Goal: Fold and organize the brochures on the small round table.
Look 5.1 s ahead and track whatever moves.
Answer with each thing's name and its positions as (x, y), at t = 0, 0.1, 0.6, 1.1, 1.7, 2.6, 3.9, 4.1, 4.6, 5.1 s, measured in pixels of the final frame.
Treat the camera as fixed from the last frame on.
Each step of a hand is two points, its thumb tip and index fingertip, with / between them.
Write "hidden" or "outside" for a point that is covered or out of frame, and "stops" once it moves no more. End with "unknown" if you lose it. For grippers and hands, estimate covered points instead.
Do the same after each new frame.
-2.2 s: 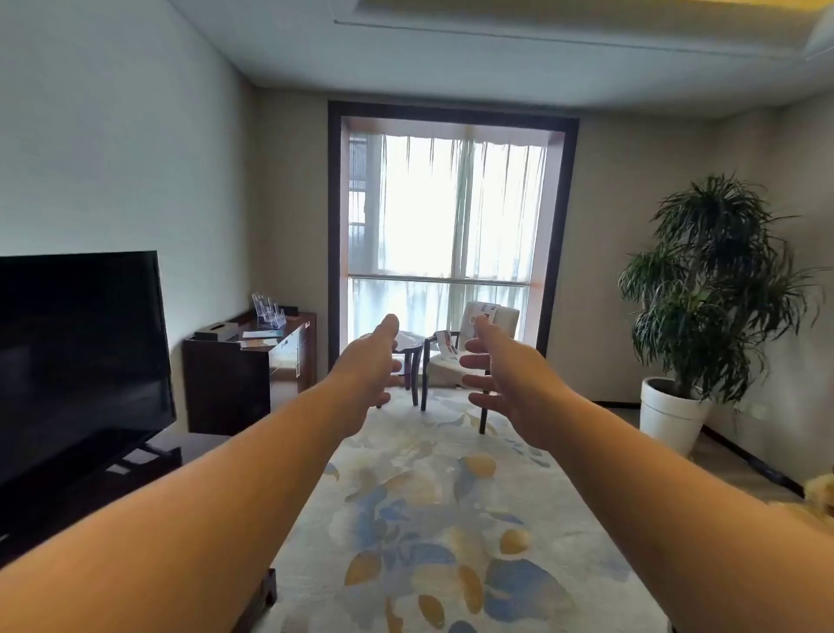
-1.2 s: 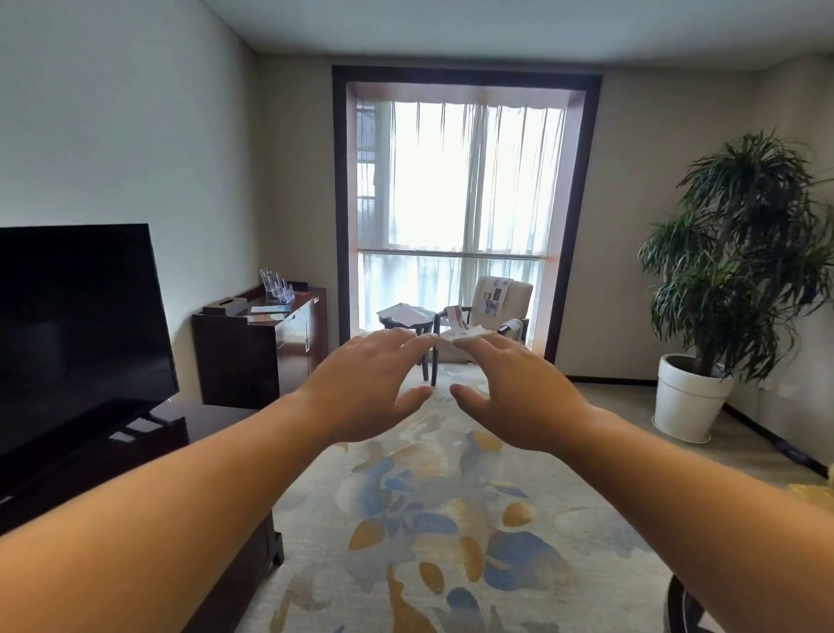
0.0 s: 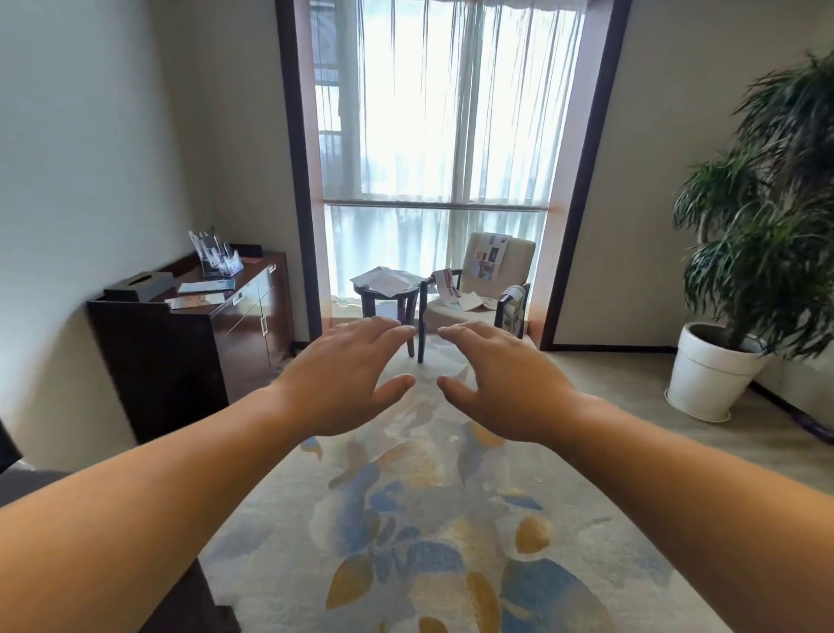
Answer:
left hand: (416, 375)/(413, 324) (424, 352)/(420, 312) (434, 274)/(431, 254) (410, 245)/(409, 233) (415, 230)/(413, 223) (395, 226)/(394, 221) (388, 241)/(386, 240) (385, 251)/(383, 250) (383, 273)/(380, 272) (378, 281)/(372, 278)
right hand: (431, 375)/(434, 322) (438, 352)/(439, 308) (444, 268)/(443, 246) (416, 241)/(417, 228) (423, 226)/(423, 217) (401, 223)/(401, 218) (391, 237)/(391, 236) (391, 245)/(390, 244) (390, 264)/(388, 265) (389, 271)/(387, 272)

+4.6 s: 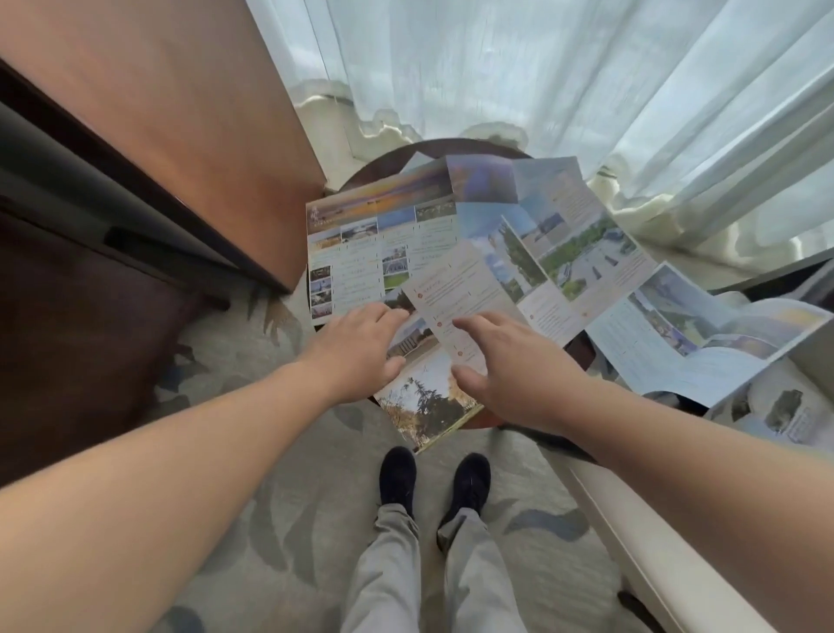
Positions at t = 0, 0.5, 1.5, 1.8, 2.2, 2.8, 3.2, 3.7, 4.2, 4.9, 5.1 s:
pink brochure with red cover picture: (493, 294) (497, 295) (502, 276) (490, 311) (475, 318) (472, 306) (476, 295) (504, 308) (506, 304) (511, 353) (513, 345)
left hand: (407, 352)/(407, 304) (390, 335)/(377, 288) (439, 228)/(439, 229) (423, 267)/(416, 244) (446, 293)/(457, 281) (432, 277)/(447, 259) (448, 278)/(453, 254) (480, 283)/(479, 256) (507, 304)/(524, 276) (505, 379)/(515, 334) (510, 367)/(516, 325)
right hand: (448, 358)/(449, 306) (443, 350)/(445, 309) (466, 338)/(440, 311) (524, 300)/(492, 278) (502, 302)/(474, 282) (484, 276)/(485, 260) (511, 267)/(500, 248) (544, 296)/(530, 274) (538, 297)/(550, 290) (533, 344)/(563, 312) (505, 369)/(523, 324)

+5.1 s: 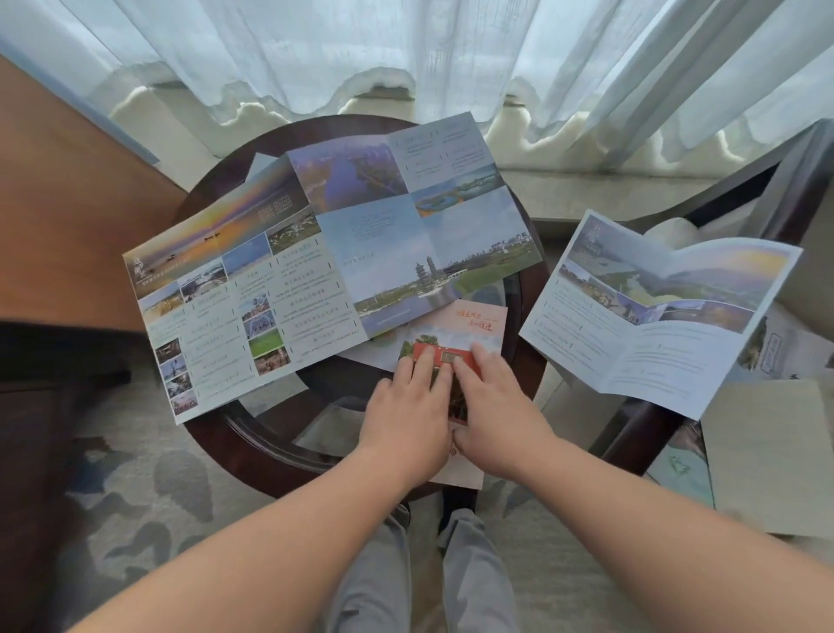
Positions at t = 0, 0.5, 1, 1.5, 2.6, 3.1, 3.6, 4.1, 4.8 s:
pink brochure with red cover picture: (450, 378) (451, 388) (440, 412) stops
pale green brochure with landscape cover: (332, 258) (332, 258) (332, 258) (332, 258) (310, 252) (168, 244) (205, 226) (282, 226) (363, 195)
left hand: (452, 410)/(447, 351) (442, 402)/(439, 373) (216, 395)/(219, 356) (235, 405)/(205, 337) (119, 362)/(125, 363) (87, 325)/(119, 314) (136, 258)/(155, 230) (198, 238)/(221, 199) (268, 194)/(291, 137)
right hand: (446, 414)/(455, 347) (445, 407)/(452, 355) (310, 356)/(323, 302) (263, 361)/(271, 307) (230, 389)/(245, 328) (189, 284)/(122, 272) (242, 242)/(211, 225) (335, 199)/(320, 165) (439, 201)/(423, 150)

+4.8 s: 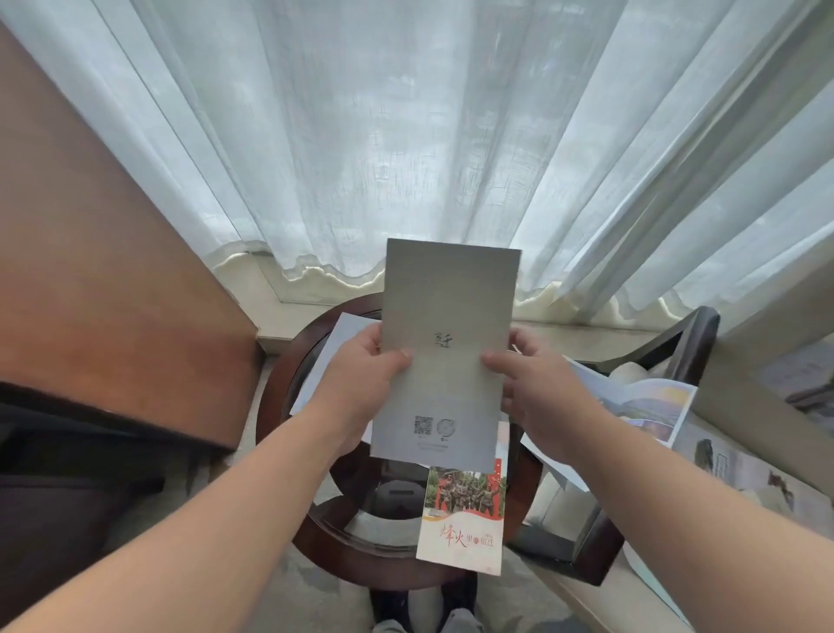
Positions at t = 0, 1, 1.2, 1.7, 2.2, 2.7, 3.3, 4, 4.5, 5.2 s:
pale green brochure with landscape cover: (443, 352) (490, 434) (481, 460) (475, 482) (471, 488) stops
light blue illustrated brochure: (336, 359) (336, 359) (336, 359) (336, 359) (336, 359) (336, 359) (402, 374) (365, 441) (359, 432) (359, 432)
left hand: (406, 352)/(417, 329) (504, 437)/(513, 414) (515, 479)/(504, 437) (462, 500)/(447, 461) (438, 461)/(431, 436) (388, 402)/(371, 380) (369, 382)/(369, 395) (327, 470)/(311, 444) (377, 417)/(351, 381) (405, 453)/(394, 406)
right hand: (480, 358)/(472, 336) (485, 421)/(478, 412) (515, 458)/(495, 437) (487, 475)/(504, 453) (485, 480)/(500, 455) (432, 429)/(442, 404) (434, 435)/(437, 419) (408, 457)/(412, 425) (394, 450)/(392, 376) (393, 446)/(393, 376)

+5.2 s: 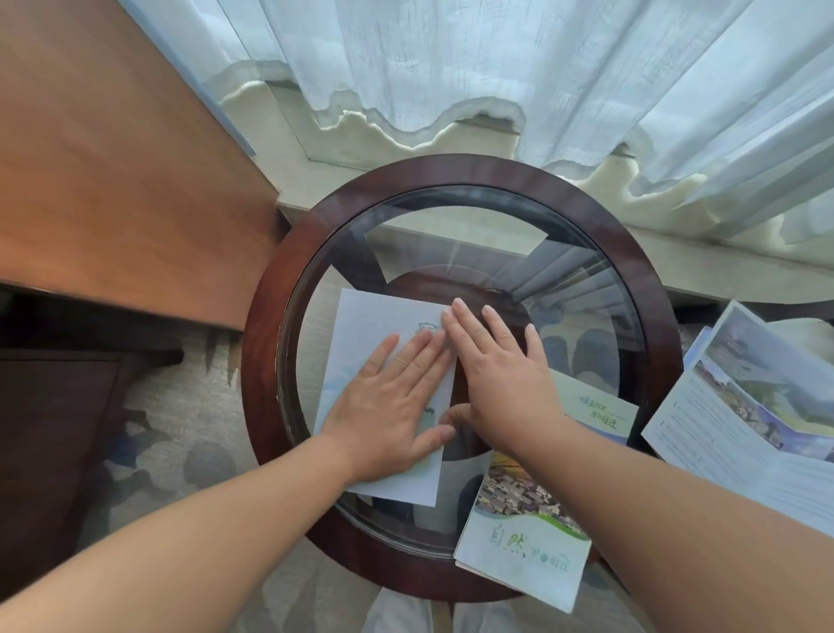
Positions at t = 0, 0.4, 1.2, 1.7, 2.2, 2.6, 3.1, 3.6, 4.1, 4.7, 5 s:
pale green brochure with landscape cover: (545, 486) (545, 486) (545, 486) (545, 486) (551, 477) (517, 437) (516, 435) (517, 439) (516, 442) stops
left hand: (452, 421)/(443, 344) (451, 474)/(436, 389) (397, 443)/(373, 361) (386, 406)/(347, 324) (548, 466)/(523, 384) (504, 414)/(495, 372) (510, 420)/(483, 366) (508, 430)/(487, 377) (505, 432)/(488, 384) (544, 449)/(523, 368) (552, 476)/(543, 400)
right hand: (435, 405)/(449, 300) (436, 405)/(446, 302) (426, 421)/(446, 299) (413, 432)/(442, 315) (544, 488)/(608, 438) (520, 442)/(562, 387) (514, 542)/(525, 431) (516, 528)/(522, 436) (514, 543)/(520, 442) (547, 449)/(569, 342) (547, 447)/(569, 344)

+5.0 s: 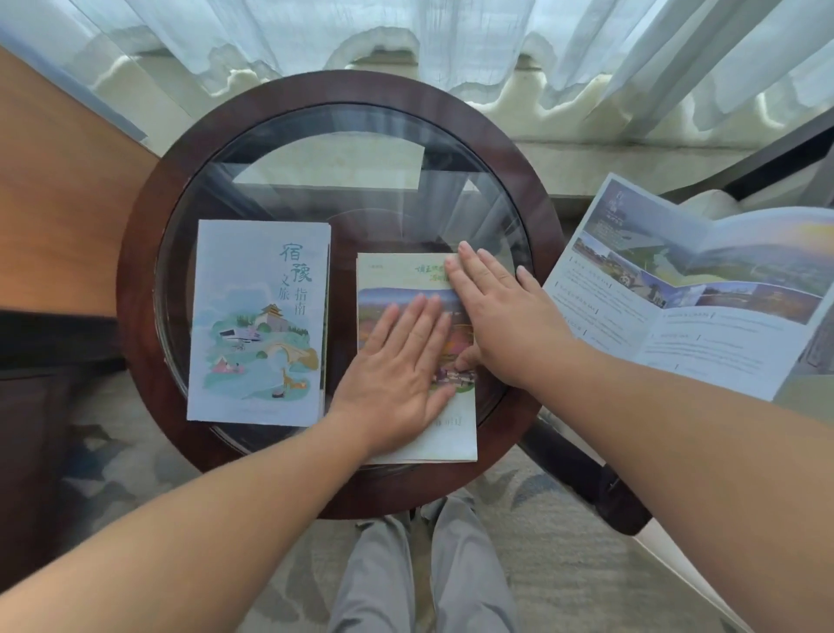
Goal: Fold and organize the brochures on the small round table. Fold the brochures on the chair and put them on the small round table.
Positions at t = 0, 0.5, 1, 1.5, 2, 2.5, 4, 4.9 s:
blue-grey brochure with sunset lake photo: (691, 291) (691, 291) (691, 291) (691, 291) (691, 291) (661, 288) outside outside
left hand: (454, 380)/(438, 310) (490, 412)/(447, 323) (438, 364)/(398, 281) (430, 413)/(412, 320) (484, 356)/(469, 327) (546, 295)/(523, 295) unknown
right hand: (450, 355)/(450, 248) (458, 349)/(451, 250) (454, 376)/(456, 269) (453, 390)/(458, 278) (538, 415)/(574, 310) (635, 413)/(685, 324) unknown

